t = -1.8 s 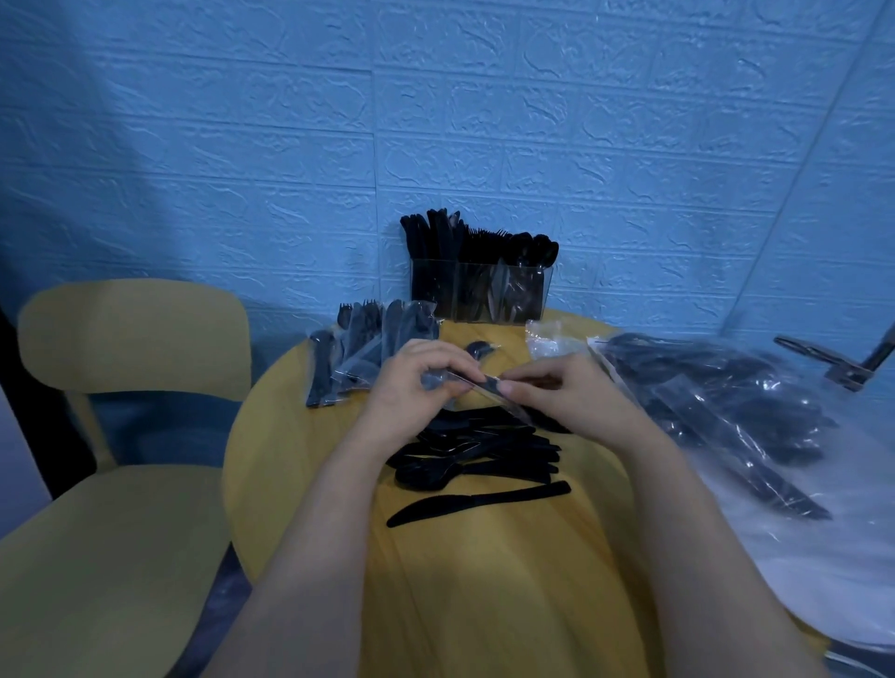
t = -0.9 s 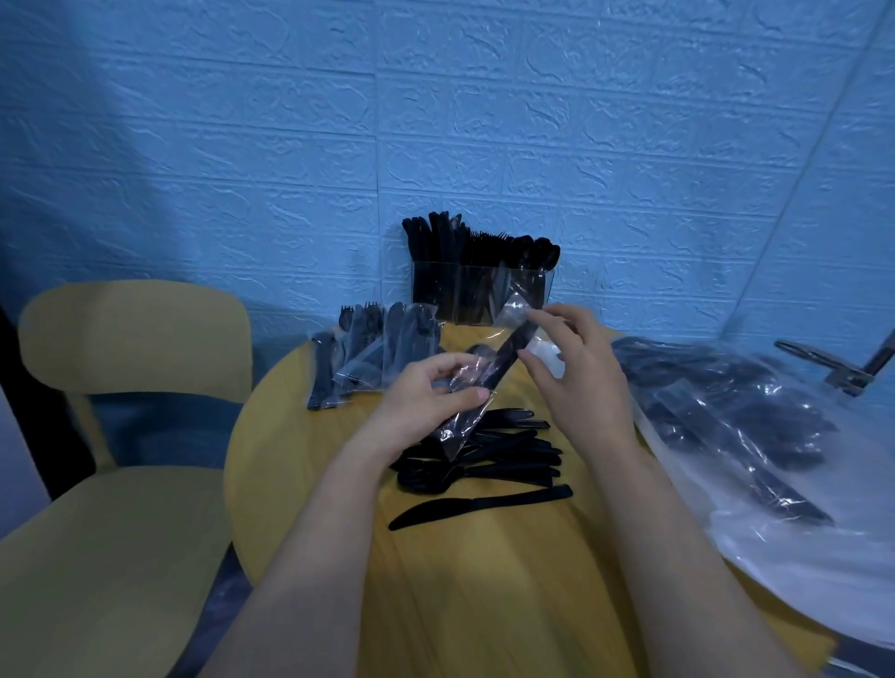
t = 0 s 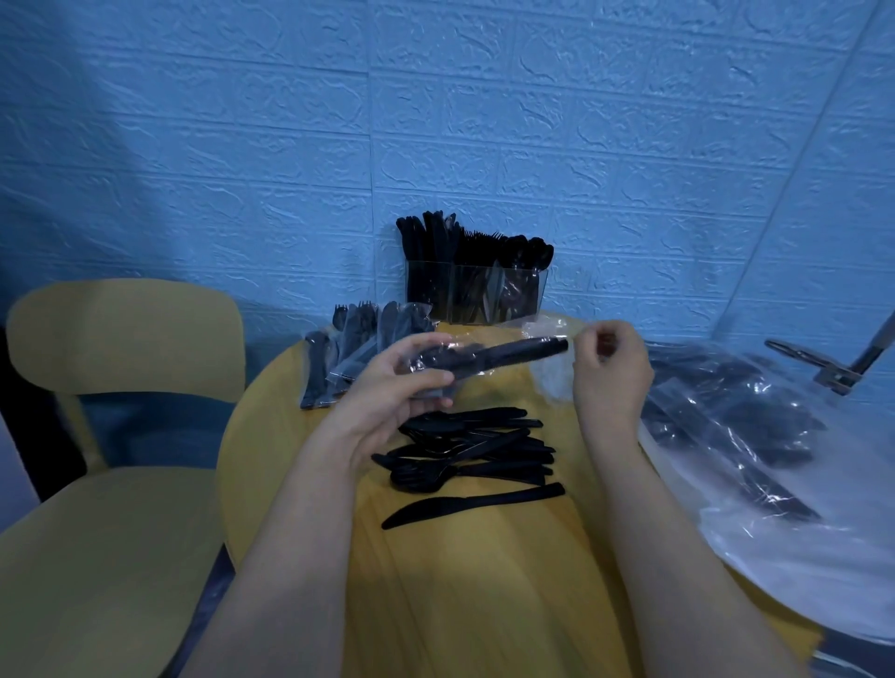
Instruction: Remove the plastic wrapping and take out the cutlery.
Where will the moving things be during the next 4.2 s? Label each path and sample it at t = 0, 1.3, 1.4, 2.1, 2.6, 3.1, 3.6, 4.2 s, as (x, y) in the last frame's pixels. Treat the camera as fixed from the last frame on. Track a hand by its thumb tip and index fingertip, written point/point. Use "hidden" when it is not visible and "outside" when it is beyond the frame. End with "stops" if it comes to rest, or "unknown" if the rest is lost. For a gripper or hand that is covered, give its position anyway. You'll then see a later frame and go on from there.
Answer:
black plastic cutlery set: (487, 358) (460, 345) (464, 347) (476, 345) (469, 396) (455, 462) stops
clear plastic wrapper: (487, 354) (460, 341) (461, 342) (437, 337) (352, 296) (465, 299) (555, 325) (527, 354)
left hand: (454, 380)/(456, 342) (396, 331)/(412, 323) (401, 336)/(410, 325) (349, 334)/(368, 330) (306, 336)/(307, 336) (446, 358)/(434, 350) (407, 362)/(385, 354) (379, 340)/(370, 328)
right hand: (589, 330)/(581, 330) (525, 344)/(516, 342) (527, 343)/(514, 340) (543, 344)/(539, 338) (526, 372)/(521, 377) (474, 351)/(476, 358) (572, 363)/(582, 346) (552, 342)/(555, 334)

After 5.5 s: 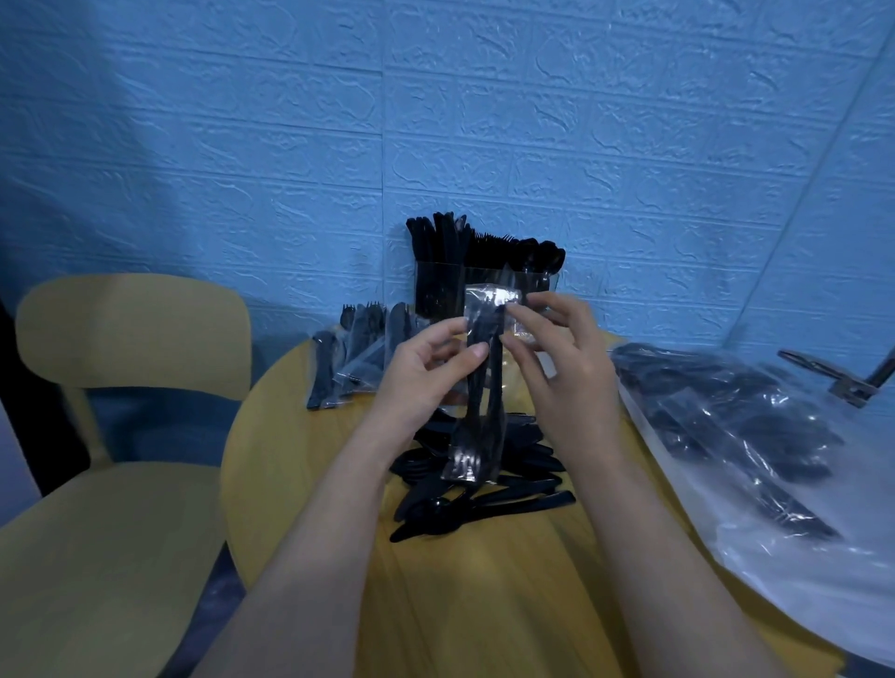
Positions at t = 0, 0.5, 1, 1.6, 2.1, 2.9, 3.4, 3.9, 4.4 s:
black plastic cutlery set: (482, 394) (475, 402) (476, 407) (464, 408) (504, 344) (471, 349) (497, 349) (493, 383) (471, 423)
clear plastic wrapper: (481, 383) (477, 397) (476, 402) (467, 406) (505, 343) (462, 346) (390, 346) (334, 305) (498, 284)
left hand: (482, 347)/(489, 321) (500, 356)/(500, 329) (492, 377)/(498, 354) (490, 378)/(499, 347) (428, 340)/(437, 329) (390, 334)/(394, 333) (297, 343)/(301, 338) (315, 344)/(303, 343) (443, 333)/(441, 337)
right hand: (511, 330)/(510, 302) (531, 327)/(528, 326) (574, 327)/(569, 322) (508, 346)/(507, 345) (578, 331)/(579, 325) (538, 349)/(534, 345) (556, 349)/(556, 346) (544, 372)/(542, 378) (504, 351)/(499, 354)

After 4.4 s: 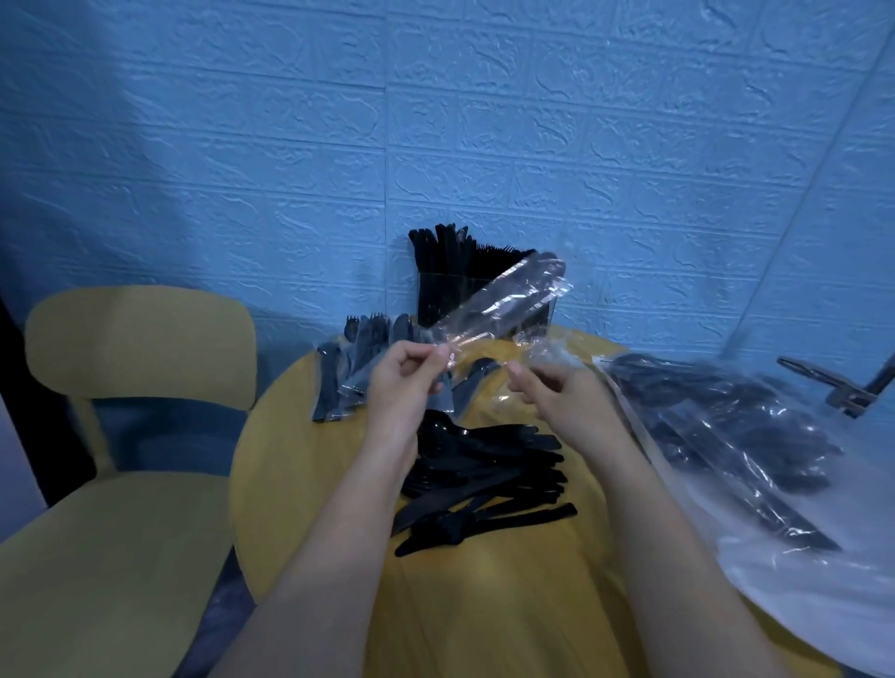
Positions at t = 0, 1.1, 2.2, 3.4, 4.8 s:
clear plastic wrapper: (501, 303) (533, 361) hidden hidden hidden
black plastic cutlery set: hidden (434, 373) (484, 379) (456, 380) (495, 338)
clear plastic wrapper: hidden (434, 373) (480, 362) (469, 368) (437, 332)
left hand: (446, 348)/(444, 351) (426, 391)/(403, 381) (483, 355)/(480, 330) (465, 374)/(473, 352) (367, 328)/(371, 330)
right hand: (506, 364)/(501, 367) (483, 379)/(483, 382) (480, 335)/(498, 330) (552, 327)/(549, 325) (555, 329)/(553, 331)

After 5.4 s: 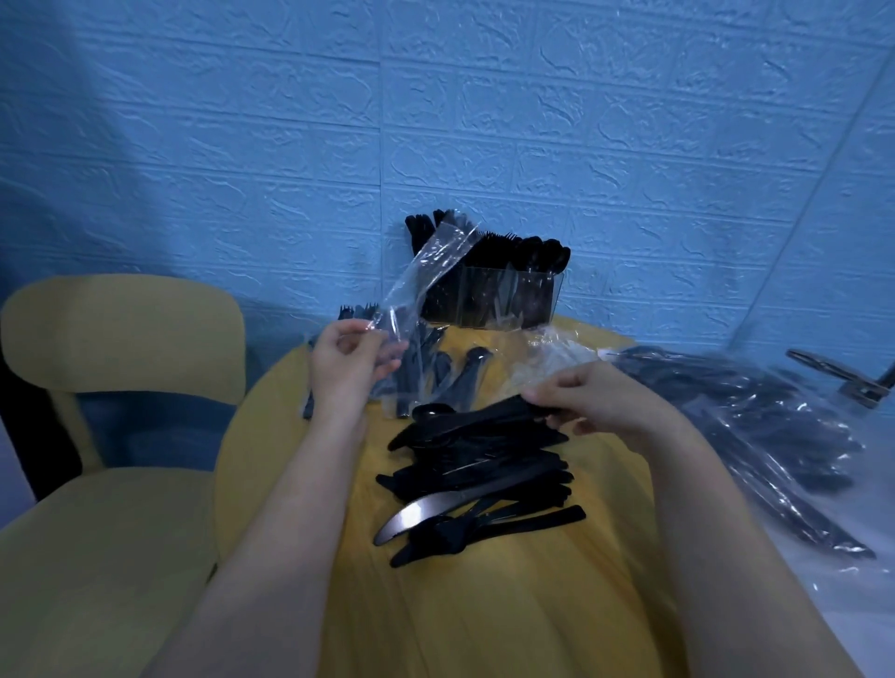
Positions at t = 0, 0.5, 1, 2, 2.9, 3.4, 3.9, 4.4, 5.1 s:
clear plastic wrapper: (425, 277) (518, 307) (562, 329) (583, 365) hidden hidden hidden hidden hidden
black plastic cutlery set: (466, 377) (466, 377) (466, 377) (476, 344) (460, 333) (468, 340) (474, 338) (459, 343) (473, 338)
clear plastic wrapper: (466, 377) (466, 377) (466, 377) (476, 347) (469, 323) (470, 333) (475, 333) (460, 339) (419, 332)
left hand: (381, 331)/(374, 324) (471, 356)/(462, 360) (445, 391)/(430, 390) (461, 324)/(466, 313) (395, 325)/(394, 325) (403, 328)/(401, 322) (403, 315)/(418, 311) (395, 315)/(407, 314) (322, 317)/(334, 320)
right hand: (522, 394)/(529, 407) (484, 350)/(485, 347) (580, 369)/(583, 354) (476, 353)/(468, 325) (601, 309)/(595, 307) (527, 336)/(538, 324) (547, 332)/(539, 333) (519, 348)/(522, 352) (543, 345)/(538, 340)

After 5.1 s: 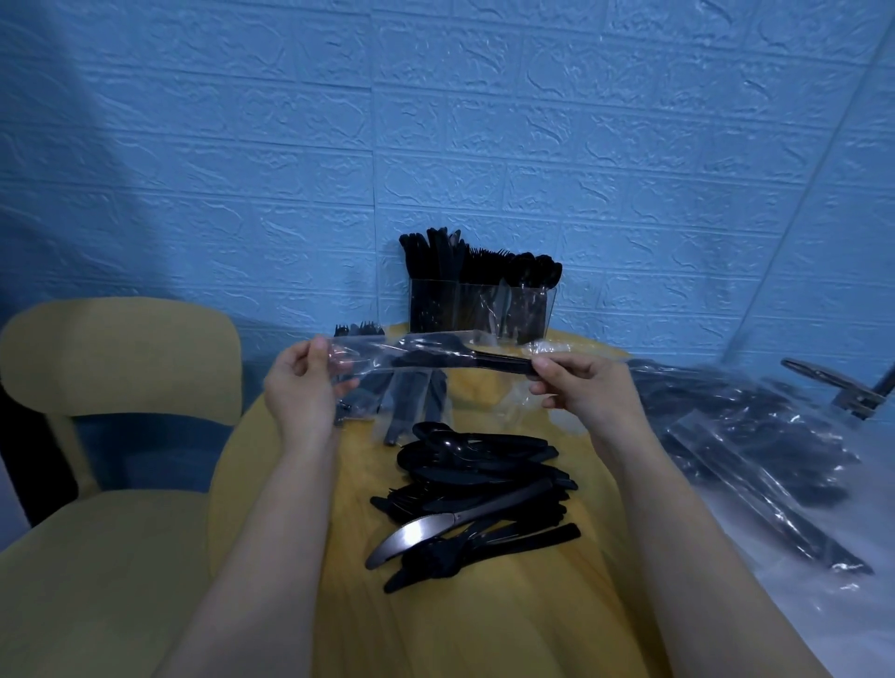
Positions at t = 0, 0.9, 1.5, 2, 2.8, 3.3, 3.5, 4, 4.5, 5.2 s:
black plastic cutlery set: (466, 356) (463, 475) (463, 475) (463, 475) hidden hidden hidden hidden hidden hidden
clear plastic wrapper: (413, 351) (452, 301) (562, 337) (547, 367) hidden hidden hidden hidden hidden hidden
black plastic cutlery set: (406, 398) (406, 398) (406, 398) (406, 398) (443, 307) (480, 355) (425, 413) (424, 449) (436, 444) (508, 465)
clear plastic wrapper: (406, 398) (406, 398) (406, 398) (406, 398) (446, 313) (480, 355) (431, 409) (428, 445) (436, 444) (508, 456)
left hand: (316, 338)/(328, 341) (413, 349)/(404, 347) (395, 385)/(389, 385) (409, 400)/(397, 393) (426, 315)/(408, 297) (470, 356)/(465, 360) (473, 361)/(466, 360) (477, 391)/(463, 382) (488, 392)/(468, 377) (544, 515)/(515, 427)
right hand: (535, 361)/(531, 357) (497, 404)/(505, 418) (580, 374)/(574, 358) (561, 378)/(567, 364) (502, 365)/(487, 349) (492, 359)/(505, 338) (482, 375)/(492, 349) (486, 372)/(497, 355) (493, 367)/(512, 340) (524, 355)/(529, 370)

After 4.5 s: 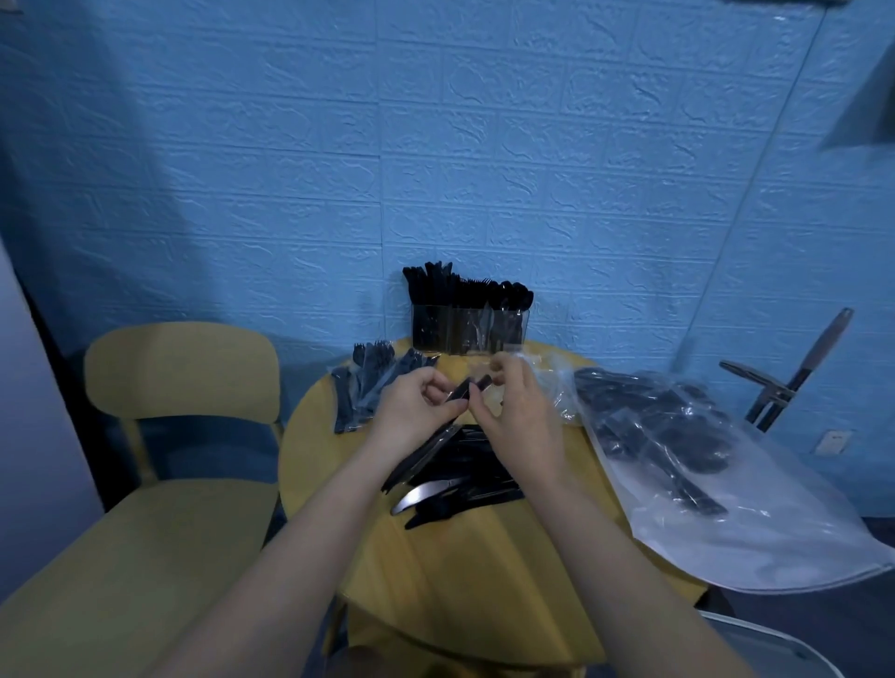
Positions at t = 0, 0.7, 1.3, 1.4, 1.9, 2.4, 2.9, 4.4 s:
black plastic cutlery set: (436, 433) (481, 445) (456, 416) (438, 398) (451, 416) (460, 414) (458, 421) (478, 494)
clear plastic wrapper: (436, 433) (481, 439) (460, 406) (444, 396) (452, 414) (460, 412) (457, 419) (428, 397)
left hand: (469, 399)/(456, 390) (503, 475)/(487, 422) (425, 409)/(427, 402) (416, 411)/(422, 403) (420, 436)/(434, 411) (406, 401)/(425, 399) (400, 406)/(412, 400) (364, 404)/(371, 398)
right hand: (472, 383)/(485, 365) (493, 375)/(496, 384) (544, 377)/(535, 384) (549, 382)/(539, 390) (511, 388)/(516, 383) (517, 397)/(513, 394) (509, 417)/(501, 412) (523, 472)/(523, 475)

